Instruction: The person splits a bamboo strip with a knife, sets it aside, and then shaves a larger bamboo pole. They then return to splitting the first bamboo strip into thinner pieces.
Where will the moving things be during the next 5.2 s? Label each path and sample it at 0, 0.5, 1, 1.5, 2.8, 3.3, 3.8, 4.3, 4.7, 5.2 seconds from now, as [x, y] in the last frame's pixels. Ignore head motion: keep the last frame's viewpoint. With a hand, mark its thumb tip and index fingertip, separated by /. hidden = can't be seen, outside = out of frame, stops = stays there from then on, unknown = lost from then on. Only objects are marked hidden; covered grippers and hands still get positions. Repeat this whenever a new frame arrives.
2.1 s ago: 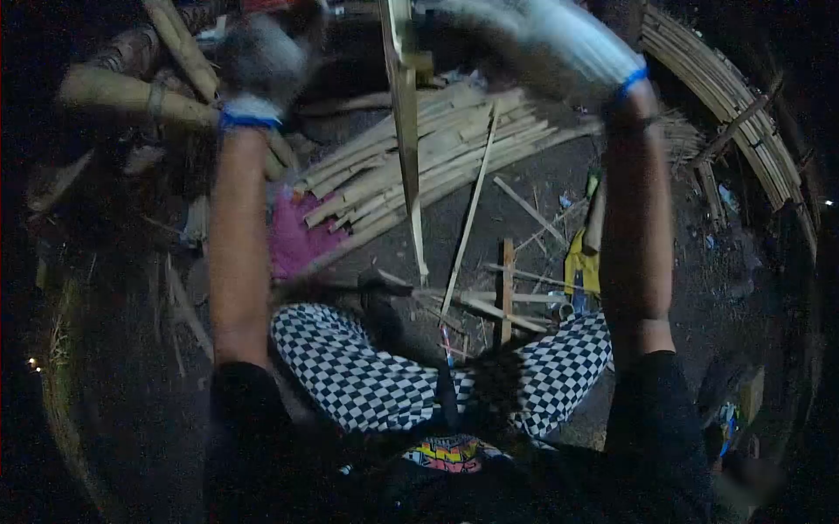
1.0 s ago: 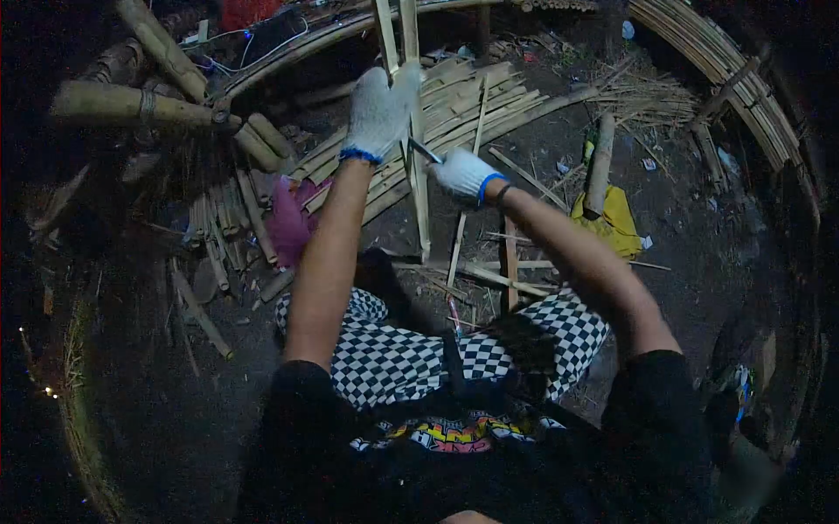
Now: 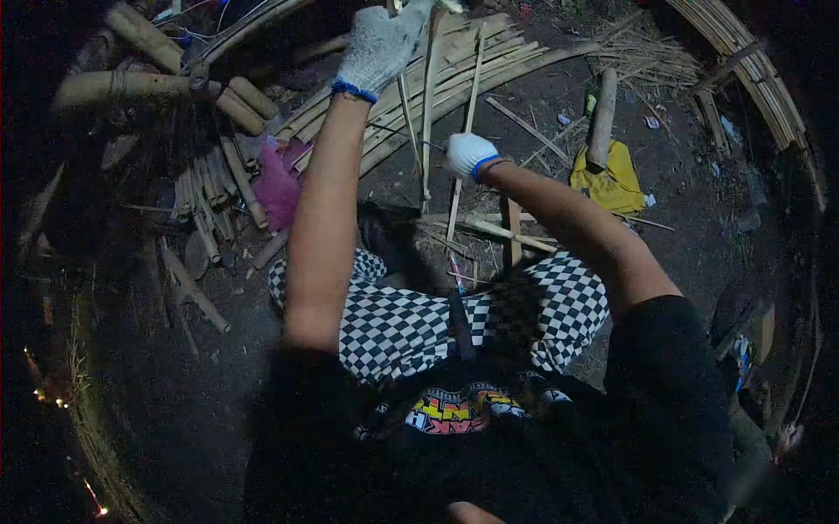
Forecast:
large knife: [413, 139] [399, 104] [418, 186] [393, 106] [423, 103] [416, 159] [379, 137] [407, 95] [418, 100] [415, 104]
long bamboo strip: [422, 72] [402, 76] [386, 91] [416, 72] [452, 93] [411, 104] [397, 91] [447, 77] [472, 70] [447, 76]
left hand: [422, 0]/[404, 36] outside/[392, 26] outside/[357, 5] [413, 195]/[397, 179] [404, 181]/[420, 173] [380, 194]/[355, 187] [412, 209]/[395, 197] [422, 188]/[413, 191] [420, 184]/[417, 185] [426, 199]/[423, 194]
right hand: [446, 157]/[454, 158] [407, 126]/[423, 135] [421, 197]/[427, 196] [420, 133]/[429, 148] [443, 139]/[450, 129] [427, 173]/[427, 156] [405, 168]/[411, 161] [441, 130]/[440, 126] [433, 149]/[428, 166] [430, 152]/[448, 173]

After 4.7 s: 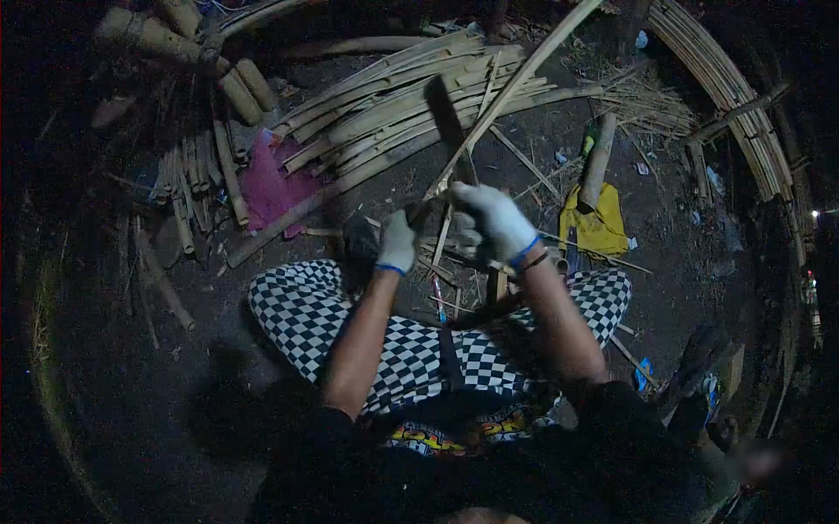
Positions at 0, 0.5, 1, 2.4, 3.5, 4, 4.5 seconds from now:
large knife: [451, 131] [440, 132] [428, 155] [422, 140] [433, 121] [456, 115] [470, 135]
long bamboo strip: [496, 105] [466, 107] [454, 114] [447, 106] [439, 69] [457, 76] [483, 86]
left hand: [425, 215]/[420, 215] [426, 230]/[422, 224] [424, 218]/[423, 217] [410, 217]/[403, 211] [420, 177]/[401, 203] [422, 174]/[413, 200] [442, 198]/[432, 213]
right hand: [458, 185]/[449, 203] [449, 186]/[462, 209] [458, 181]/[471, 192] [454, 172]/[456, 165] [466, 164]/[470, 163] [497, 155]/[501, 147] [490, 176]/[488, 188]

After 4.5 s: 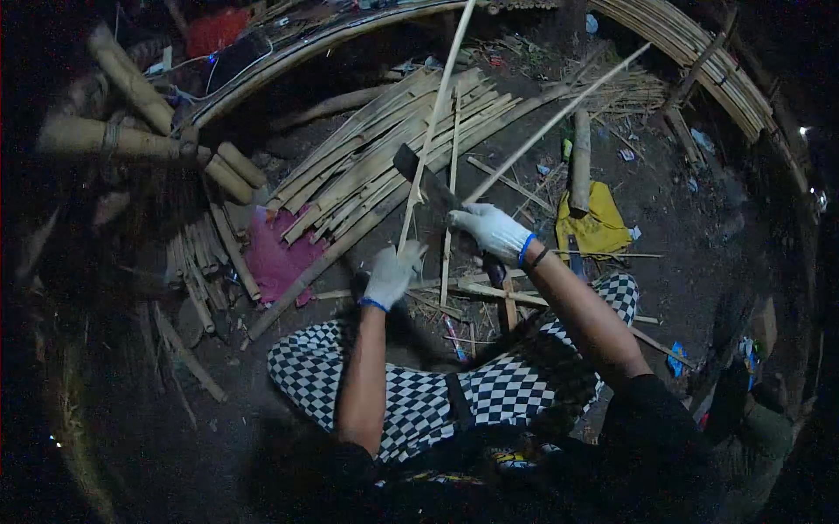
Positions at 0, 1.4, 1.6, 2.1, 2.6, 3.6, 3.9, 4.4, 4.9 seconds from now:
large knife: [427, 182] [581, 175] [583, 181] [574, 179] [565, 174] [557, 172] [550, 172] [520, 181] [508, 195]
long bamboo strip: [431, 128] [438, 168] [454, 178] [465, 176] [446, 173] [428, 137] [422, 147] hidden hidden
thin bamboo strip: [451, 190] [451, 190] [451, 190] [451, 190] [465, 169] [428, 139] [423, 151] hidden hidden
left hand: [419, 247]/[415, 263] [424, 269]/[416, 264] [422, 269]/[416, 260] [461, 266]/[436, 255] [453, 274]/[443, 276] [361, 215]/[360, 202] [342, 212]/[347, 198] [352, 215]/[337, 204] [345, 191]/[335, 174]
right hand: [455, 217]/[457, 228] [580, 193]/[575, 201] [580, 199]/[576, 207] [572, 198]/[569, 206] [563, 196]/[561, 204] [556, 197]/[553, 205] [551, 197]/[546, 204] [531, 210]/[528, 217] [521, 221]/[519, 226]

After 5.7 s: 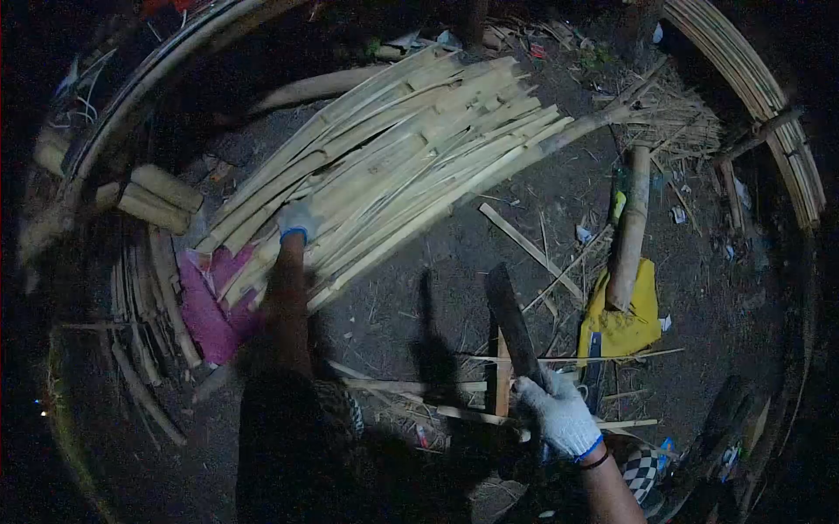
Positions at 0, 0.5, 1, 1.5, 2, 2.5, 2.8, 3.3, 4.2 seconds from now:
large knife: [511, 325] [505, 327] [501, 328] [521, 324] [458, 369] [409, 426] [425, 414] [480, 394] [401, 407]
wide split bamboo pole: [380, 168] [369, 172] [363, 166] [316, 70] [149, 395] [237, 464] [231, 482] outside [115, 462]
left hand: [319, 214]/[306, 197] [320, 211]/[313, 192] [319, 207]/[315, 198] [307, 115]/[301, 117] [193, 146]/[213, 162] [219, 235]/[241, 227] [200, 232]/[226, 214] [99, 228]/[139, 214] [134, 233]/[168, 233]
right hand: [522, 386]/[516, 379] [514, 386]/[508, 386] [512, 383]/[509, 386] [526, 382]/[522, 375] [500, 439]/[502, 403] [454, 462]/[464, 448] [453, 441]/[459, 423] [488, 405]/[493, 396] [447, 460]/[463, 447]

